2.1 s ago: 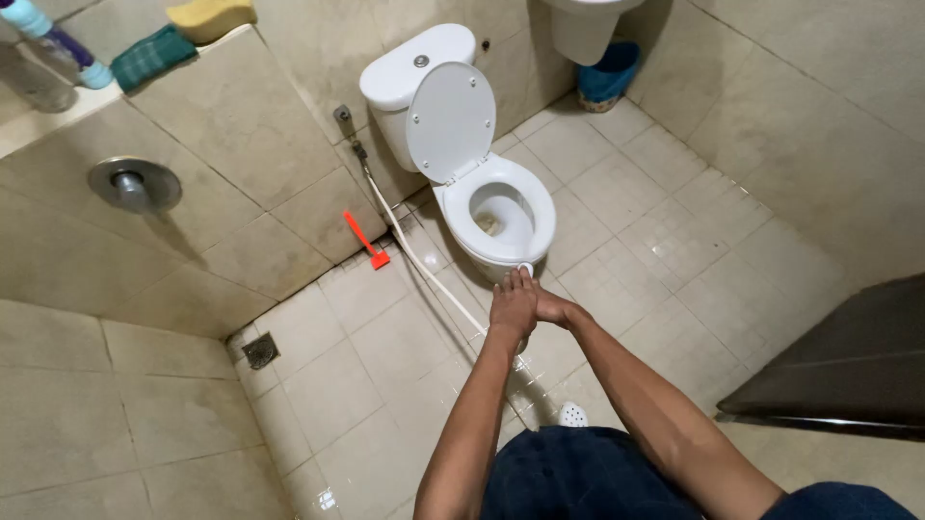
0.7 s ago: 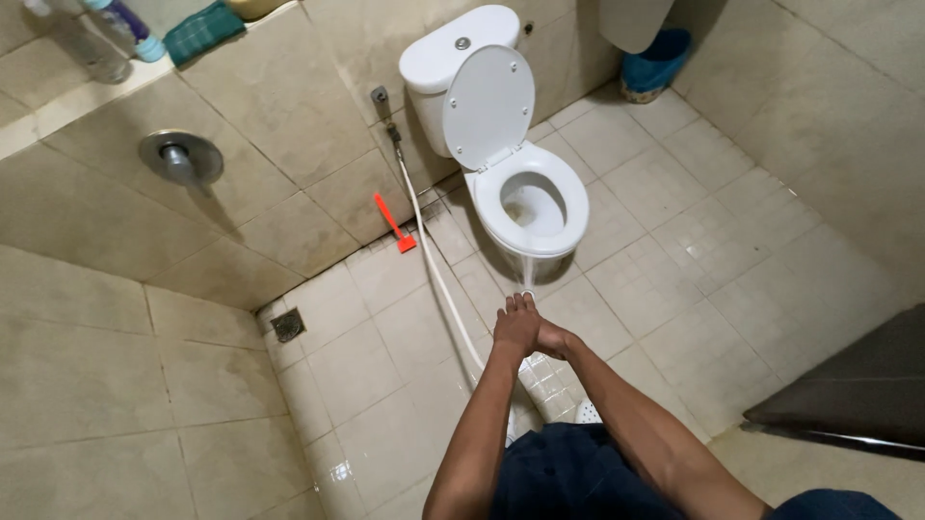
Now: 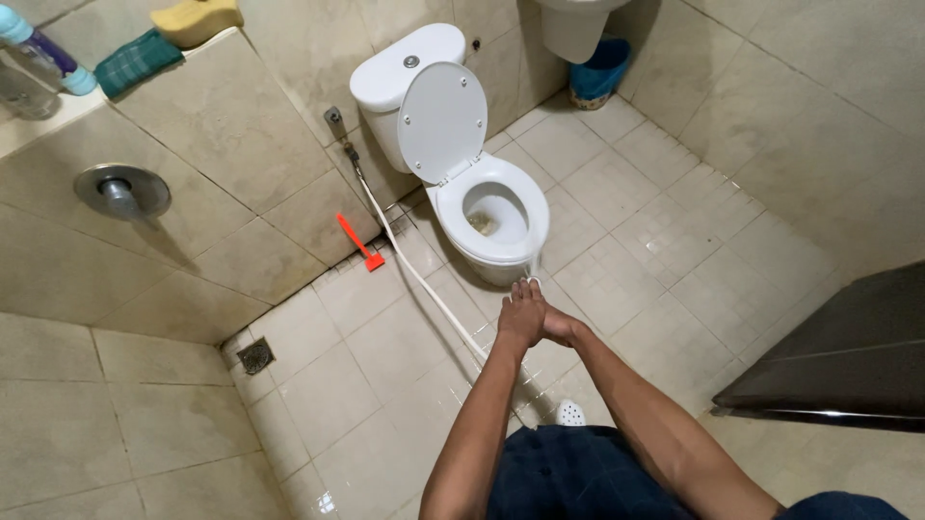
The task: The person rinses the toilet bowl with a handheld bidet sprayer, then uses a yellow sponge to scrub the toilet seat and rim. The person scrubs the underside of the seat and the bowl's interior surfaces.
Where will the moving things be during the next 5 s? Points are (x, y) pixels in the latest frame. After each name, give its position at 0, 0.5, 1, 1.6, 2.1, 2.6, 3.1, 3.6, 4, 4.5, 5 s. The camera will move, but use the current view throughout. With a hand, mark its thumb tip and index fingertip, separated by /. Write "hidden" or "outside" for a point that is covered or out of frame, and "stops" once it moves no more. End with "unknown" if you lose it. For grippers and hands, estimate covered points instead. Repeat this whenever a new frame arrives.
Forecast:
white handheld bidet sprayer with hose: (532, 287) (513, 280) (475, 288) (464, 307) (491, 311) (525, 315) (529, 293) (499, 287) (480, 295) (473, 309) (488, 315)
left hand: (534, 318)/(531, 280) (517, 310)/(511, 271) (484, 328)/(470, 281) (473, 337)/(467, 305) (495, 341)/(488, 303) (527, 342)/(524, 306) (533, 323)/(527, 284) (505, 316)/(496, 279) (488, 324)/(482, 292) (484, 338)/(469, 300) (497, 328)/(485, 305)
right hand: (516, 309)/(522, 283) (496, 305)/(501, 274) (464, 313)/(461, 285) (452, 332)/(450, 308) (479, 329)/(475, 313) (511, 335)/(502, 325) (513, 318)/(519, 285) (485, 319)/(486, 283) (469, 326)/(465, 292) (465, 346)/(457, 312) (476, 342)/(477, 310)

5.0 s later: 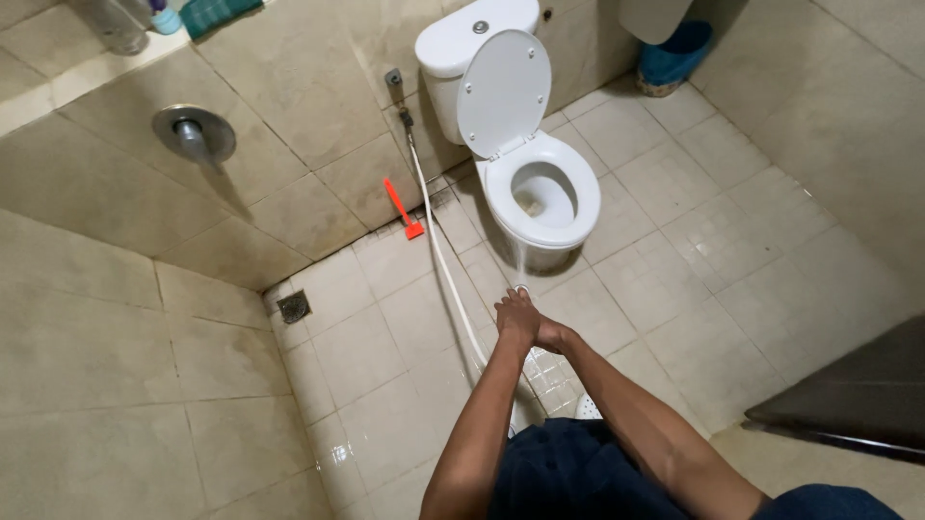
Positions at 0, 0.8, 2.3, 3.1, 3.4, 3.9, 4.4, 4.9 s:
white handheld bidet sprayer with hose: (520, 296) (572, 293) (505, 292) (549, 309) (564, 305) (555, 285) (514, 283) (509, 296)
left hand: (527, 311)/(518, 287) (571, 327)/(573, 286) (511, 327)/(503, 284) (547, 335)/(549, 300) (561, 335)/(565, 295) (557, 312)/(553, 276) (519, 317)/(511, 276) (513, 329)/(505, 288)
right hand: (506, 322)/(510, 290) (552, 324)/(553, 299) (492, 323)/(495, 288) (529, 330)/(531, 305) (543, 330)/(552, 299) (535, 321)/(536, 285) (501, 318)/(495, 289) (494, 333)/(489, 300)

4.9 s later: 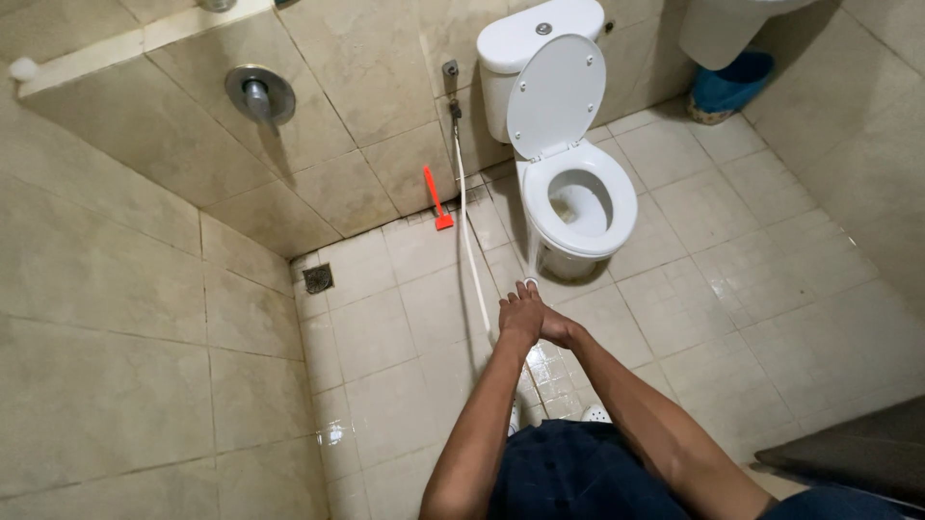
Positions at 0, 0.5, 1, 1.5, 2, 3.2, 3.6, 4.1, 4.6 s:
white handheld bidet sprayer with hose: (530, 289) (569, 308) (592, 285) (556, 279) (546, 293) (584, 280) (557, 284) (551, 295) (589, 313)
left hand: (530, 322)/(527, 282) (569, 327)/(568, 301) (585, 320)/(593, 275) (559, 315)/(554, 270) (549, 312)/(543, 284) (583, 317)/(584, 271) (562, 308)/(554, 276) (557, 315)/(549, 286) (589, 336)/(587, 308)
right hand: (512, 322)/(510, 291) (546, 327)/(544, 312) (571, 303)/(571, 281) (538, 311)/(536, 277) (533, 321)/(535, 293) (564, 314)/(562, 280) (541, 322)/(530, 288) (538, 322)/(545, 290) (569, 335)/(560, 328)

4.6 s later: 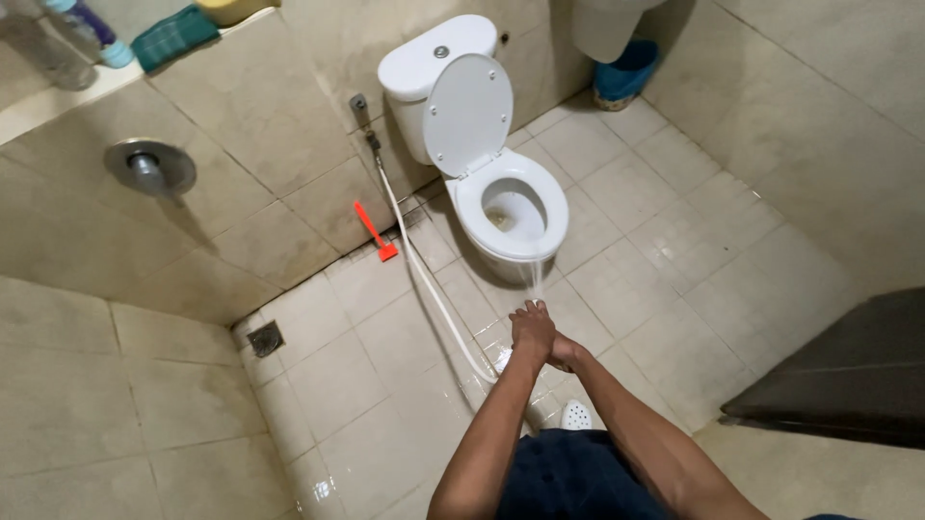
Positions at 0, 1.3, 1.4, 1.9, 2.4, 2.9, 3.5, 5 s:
white handheld bidet sprayer with hose: (538, 309) (500, 291) (497, 295) (499, 310) (537, 311) (539, 282) (497, 296) (544, 289)
left hand: (542, 332)/(535, 305) (513, 317)/(495, 283) (511, 321)/(492, 286) (509, 331)/(496, 302) (542, 335)/(535, 304) (544, 320)/(536, 272) (512, 327)/(493, 288) (551, 313)/(543, 277)
right hand: (523, 335)/(514, 330) (495, 331)/(486, 286) (494, 335)/(483, 294) (495, 339)/(484, 336) (524, 339)/(513, 333) (524, 315)/(522, 282) (494, 338)/(474, 310) (531, 326)/(526, 292)

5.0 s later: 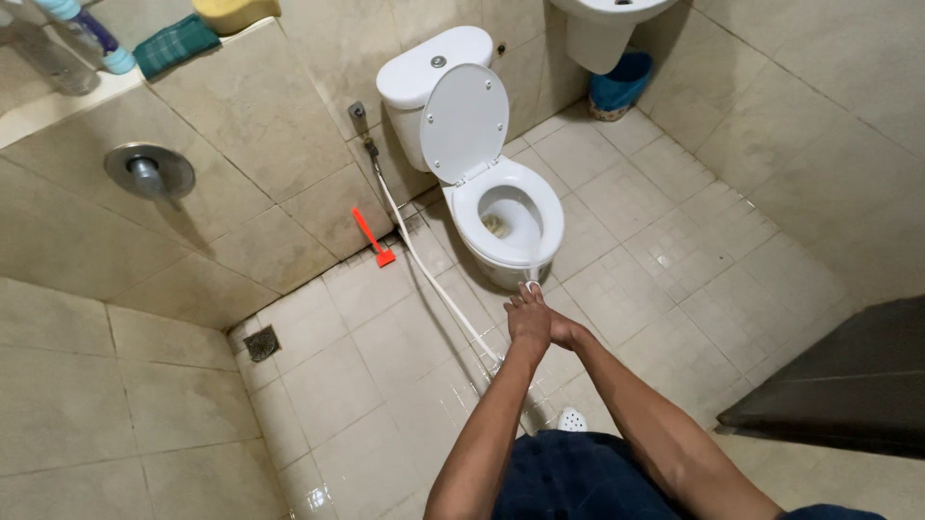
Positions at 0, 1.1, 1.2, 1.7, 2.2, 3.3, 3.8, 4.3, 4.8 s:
white handheld bidet sprayer with hose: (532, 292) (509, 307) (518, 307) (539, 282) (501, 286) (526, 317) (530, 283) (495, 289) (496, 315)
left hand: (539, 316)/(531, 281) (523, 344)/(507, 301) (524, 330)/(514, 298) (545, 308)/(538, 274) (516, 309)/(496, 277) (530, 337)/(524, 306) (538, 310)/(529, 272) (508, 317)/(490, 282) (504, 337)/(491, 305)
right hand: (519, 329)/(514, 296) (503, 330)/(493, 333) (509, 330)/(499, 334) (527, 322)/(521, 287) (500, 332)/(482, 289) (516, 341)/(506, 339) (518, 322)/(508, 288) (492, 332)/(474, 298) (491, 355)/(482, 316)

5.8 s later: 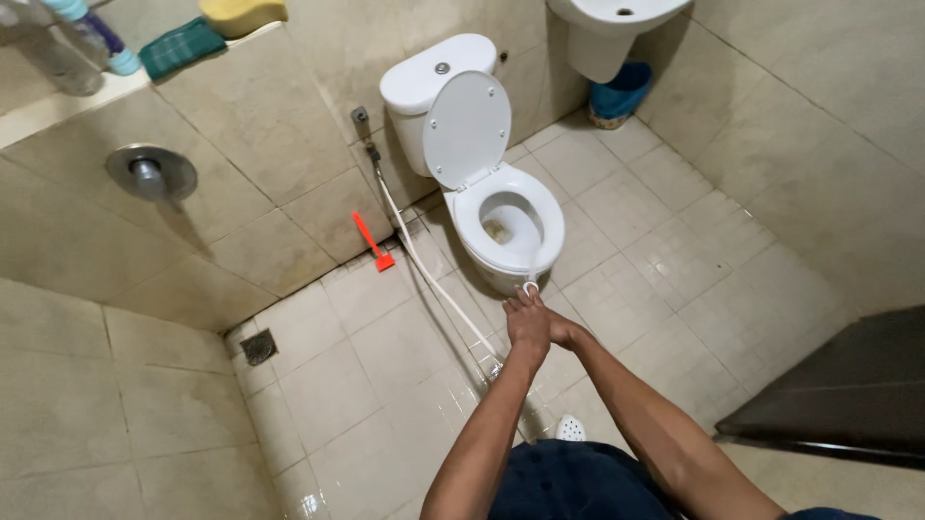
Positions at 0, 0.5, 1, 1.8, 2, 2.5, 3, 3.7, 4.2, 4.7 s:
white handheld bidet sprayer with hose: (530, 295) (493, 314) (497, 306) (453, 231) (424, 194) (370, 149) (365, 106) (341, 96) (341, 111) (342, 126)
left hand: (536, 327)/(529, 284) (505, 341)/(491, 310) (502, 349)/(501, 303) (459, 280)/(452, 229) (433, 228)/(421, 188) (387, 186)/(372, 144) (376, 130)/(371, 100) (359, 110)/(348, 90) (360, 121)/(349, 105) (364, 140)/(350, 122)
right hand: (518, 328)/(510, 295) (489, 353)/(472, 324) (488, 342)/(475, 316) (464, 227)/(465, 233) (436, 183)/(437, 204) (387, 161)/(378, 140) (379, 119)/(369, 103) (348, 97)/(339, 92) (350, 107)/(342, 104) (353, 122)/(346, 121)

